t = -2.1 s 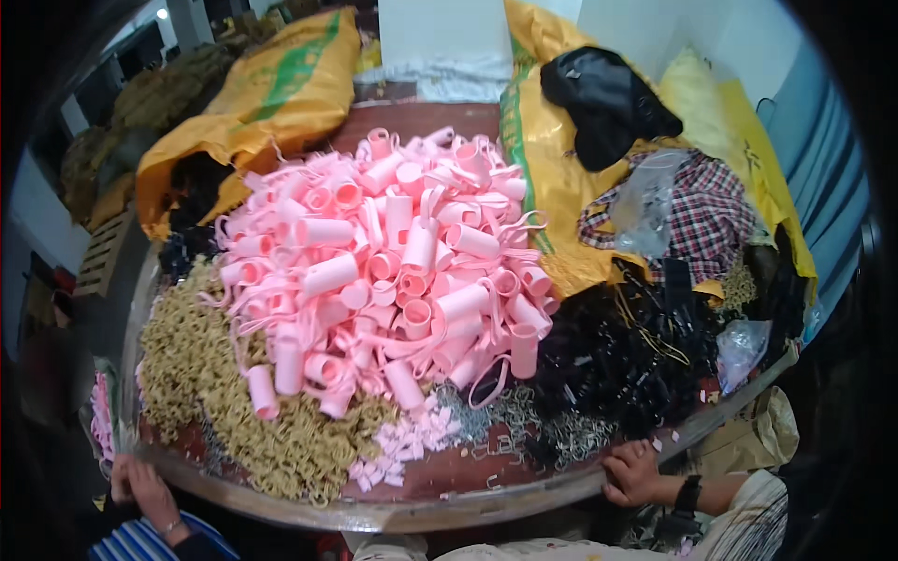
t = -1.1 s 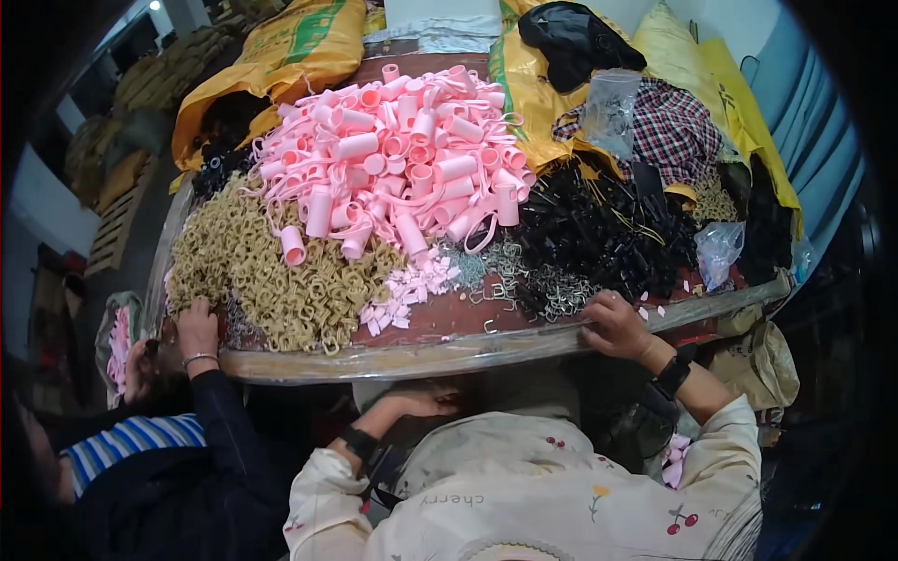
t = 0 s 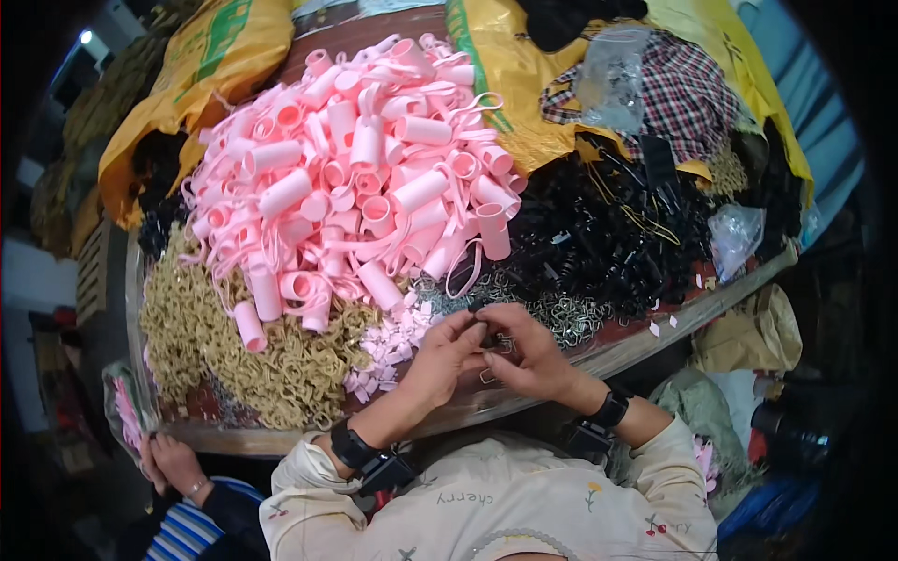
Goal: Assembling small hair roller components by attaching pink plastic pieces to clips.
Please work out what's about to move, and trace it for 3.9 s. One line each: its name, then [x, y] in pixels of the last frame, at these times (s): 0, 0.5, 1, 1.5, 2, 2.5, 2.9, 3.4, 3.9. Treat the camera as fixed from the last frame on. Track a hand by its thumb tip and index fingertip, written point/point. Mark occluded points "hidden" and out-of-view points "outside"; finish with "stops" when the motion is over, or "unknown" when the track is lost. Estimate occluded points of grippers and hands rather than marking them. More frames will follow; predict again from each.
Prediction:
black plastic core: [491, 338] [414, 382] [445, 355] [437, 345] [444, 372] [426, 360] [434, 382] [442, 401] [469, 387]
left hand: [477, 323]/[486, 311] [399, 386]/[413, 368] [444, 370]/[451, 351] [439, 365]/[445, 350] [466, 363]/[459, 355] [446, 354]/[450, 354] [432, 381]/[447, 367] [431, 408]/[450, 387] [462, 397]/[476, 378]
right hand: [494, 348]/[488, 316] [494, 338]/[486, 331] [494, 327]/[494, 322] [489, 324]/[486, 316] [471, 358]/[463, 352] [464, 362]/[461, 354] [465, 377]/[463, 369] [455, 415]/[451, 413] [479, 400]/[479, 393]

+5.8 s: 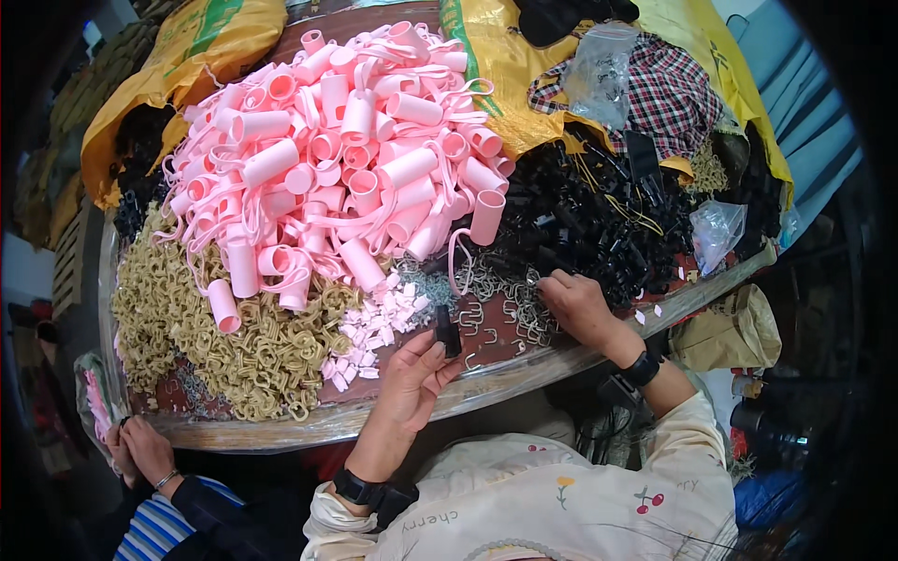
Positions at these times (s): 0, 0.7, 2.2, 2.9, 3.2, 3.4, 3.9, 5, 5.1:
black plastic core: [446, 331] [460, 334] [422, 365] [393, 384] [359, 374] [346, 364] [375, 337] [404, 364] [407, 363]
tan plastic clip: hidden hidden hidden hidden hidden [375, 337] [411, 336] [411, 378] [410, 380]
small metal wire hook: hidden [488, 334] [428, 387] hidden hidden hidden hidden hidden hidden
left hand: [437, 347]/[448, 331] [448, 349]/[460, 328] [410, 387]/[425, 366] [389, 403]/[397, 382] [358, 395]/[365, 374] [352, 386]/[354, 363] [379, 357]/[382, 334] [401, 387]/[410, 366] [403, 385]/[411, 365]
right hand: [551, 300]/[548, 288] [492, 321]/[484, 310] [438, 387]/[441, 383] [412, 399]/[414, 389] [357, 342]/[363, 333] [368, 340]/[375, 341] [410, 337]/[412, 333] [415, 382]/[415, 375] [413, 373]/[415, 366]

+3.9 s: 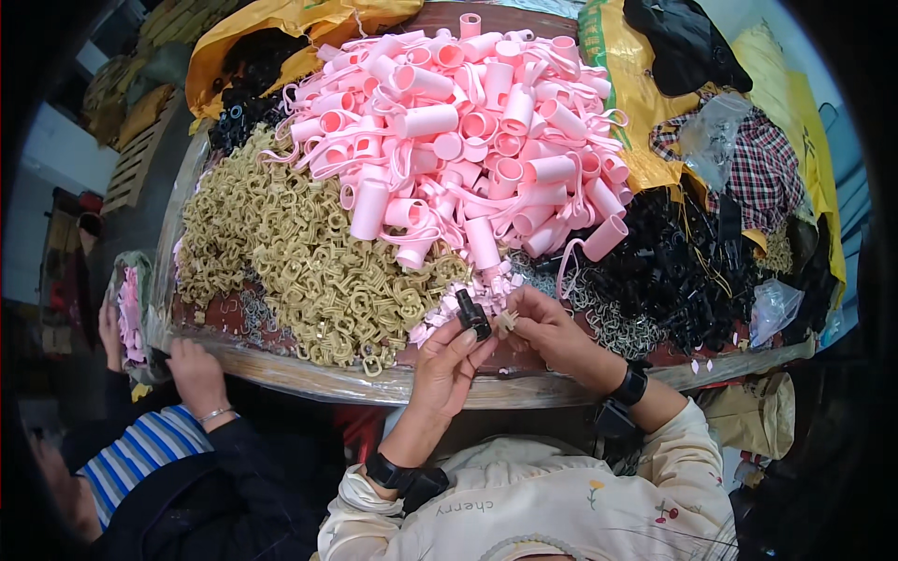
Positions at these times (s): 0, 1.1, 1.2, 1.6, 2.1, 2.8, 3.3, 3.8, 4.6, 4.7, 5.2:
black plastic core: [471, 314] [495, 347] [497, 347] [432, 315] [471, 326] [509, 327] [454, 218] [550, 286] [522, 339] [524, 351] [525, 352]
pink plastic tube with strap: [481, 243] [481, 243] [481, 243] [481, 243] [481, 243] [481, 243] [485, 246] [589, 226] [573, 340] [563, 357] [557, 362]
tan plastic clip: [505, 323] [496, 362] [494, 363] [434, 330] [469, 343] [500, 344] hidden hidden [502, 342] [521, 355] [527, 353]
small pink plastic button: hidden hidden hidden hidden [484, 352] [513, 339] hidden hidden hidden hidden hidden
left hand: [471, 334]/[478, 314] [484, 368]/[495, 351] [485, 367]/[496, 351] [436, 337]/[434, 317] [469, 345]/[466, 318] [497, 343]/[503, 326] [452, 224]/[448, 207] [539, 284]/[538, 266] [507, 341]/[511, 322] [521, 353]/[524, 334] [537, 361]/[526, 325]
right hand: [505, 323]/[506, 320] [504, 366]/[503, 359] [503, 357]/[504, 351] [483, 330]/[481, 322] [487, 362]/[493, 350] [515, 356]/[518, 336] [485, 266]/[494, 229] [606, 231]/[604, 202] [556, 361]/[557, 322] [550, 375]/[549, 336] [540, 381]/[544, 339]

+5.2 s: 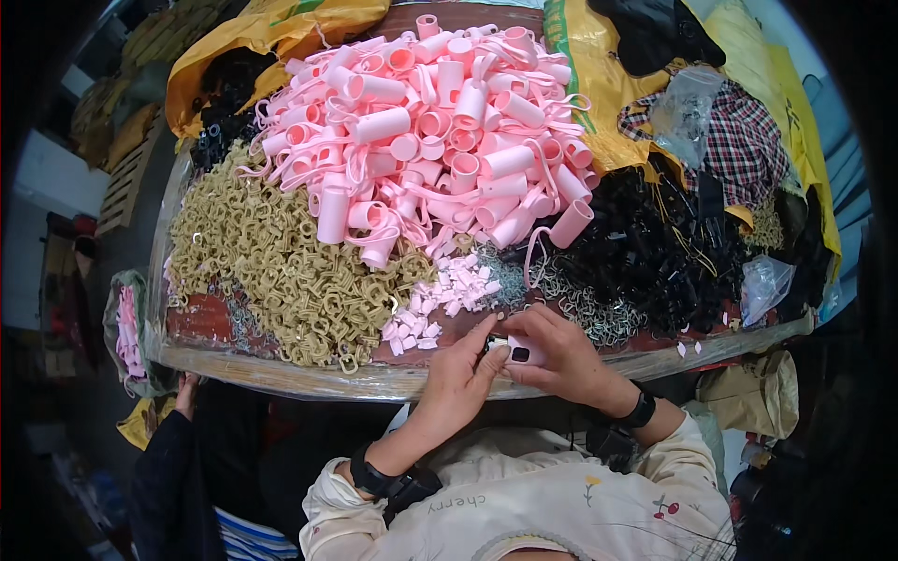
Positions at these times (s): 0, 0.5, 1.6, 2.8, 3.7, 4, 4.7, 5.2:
black plastic core: [494, 344] [505, 349] [504, 359] hidden hidden hidden hidden hidden
pink plastic tube with strap: [525, 352] [536, 357] [538, 363] [557, 369] [531, 346] [587, 374] hidden hidden
tan plastic clip: [497, 345] [508, 351] [506, 363] hidden hidden hidden hidden hidden
left hand: [506, 353]/[495, 317] [511, 361]/[500, 320] [507, 369]/[513, 348] [531, 372]/[520, 306] [523, 345]/[522, 308] [570, 382]/[578, 333] [503, 319]/[503, 297] [516, 316]/[516, 296]
right hand: [511, 372]/[512, 330] [516, 374]/[522, 334] [528, 386]/[533, 352] [544, 403]/[523, 339] [508, 372]/[523, 316] [569, 391]/[584, 352] [673, 422]/[683, 405] [584, 292]/[590, 276]

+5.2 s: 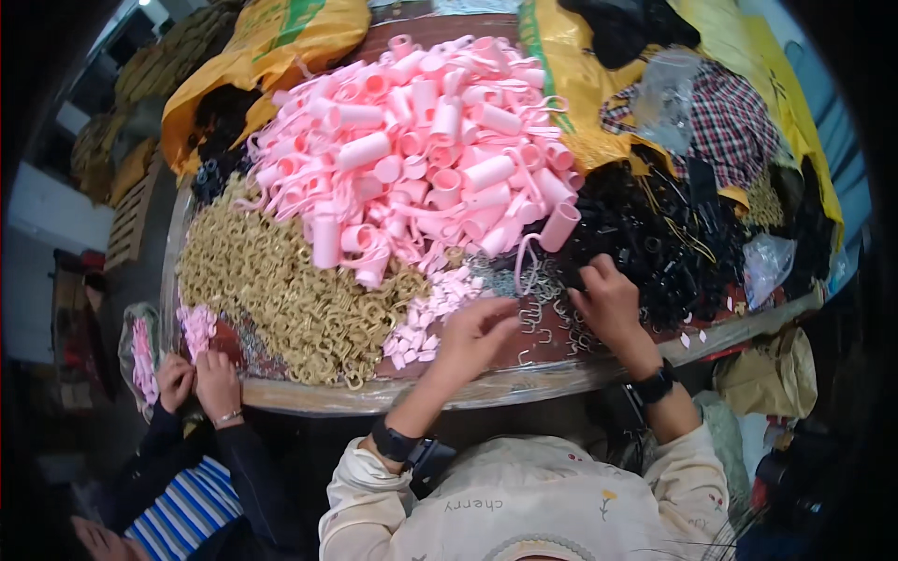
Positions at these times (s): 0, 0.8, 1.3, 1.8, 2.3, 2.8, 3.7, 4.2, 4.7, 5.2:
black plastic core: hidden [427, 327] [439, 332] [439, 331] [456, 336] [479, 361] [500, 337] [518, 354] [528, 349] [515, 336]
left hand: [511, 321]/[511, 302] [423, 337]/[427, 315] [436, 345]/[443, 323] [436, 342]/[444, 321] [457, 351]/[461, 332] [501, 358]/[496, 352] [488, 341]/[509, 327] [506, 359]/[524, 343] [514, 355]/[531, 340] [503, 346]/[520, 337]
right hand: [580, 291]/[584, 275] [515, 318]/[516, 314] [510, 315]/[512, 311] [507, 315]/[508, 310] [506, 314]/[507, 306] [506, 350]/[504, 354] [526, 348]/[530, 344] [526, 364]/[527, 359] [540, 363]/[546, 352] [586, 299]/[583, 293]

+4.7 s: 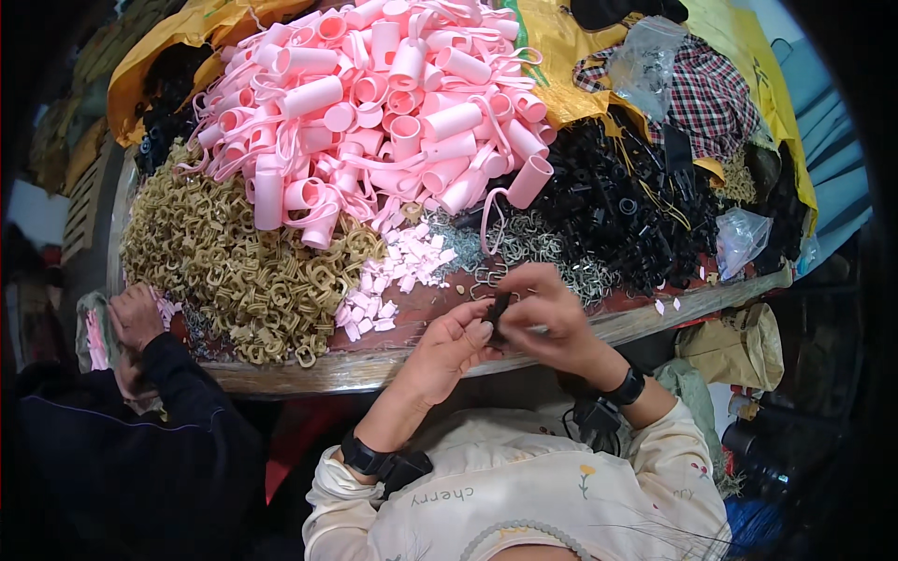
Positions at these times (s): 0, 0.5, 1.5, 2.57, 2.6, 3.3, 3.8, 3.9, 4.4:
black plastic core: [497, 317] [481, 303] [486, 295] [481, 307] [481, 308] [475, 313] [480, 315] [481, 318] [472, 321]
small metal wire hook: hidden hidden [508, 310] hidden hidden [481, 337] hidden hidden hidden
left hand: [481, 324]/[498, 307] [469, 315]/[486, 304] [470, 307]/[488, 291] [457, 317]/[477, 304] [458, 318]/[478, 306] [455, 323]/[477, 307] [464, 328]/[480, 314] [465, 329]/[480, 317] [453, 327]/[470, 322]
right hand: [510, 333]/[517, 321] [556, 262]/[553, 256] [515, 303]/[513, 304] [504, 341]/[504, 339] [502, 344]/[503, 342] [500, 330]/[502, 325] [496, 332]/[497, 327] [495, 332]/[498, 326] [485, 332]/[491, 329]

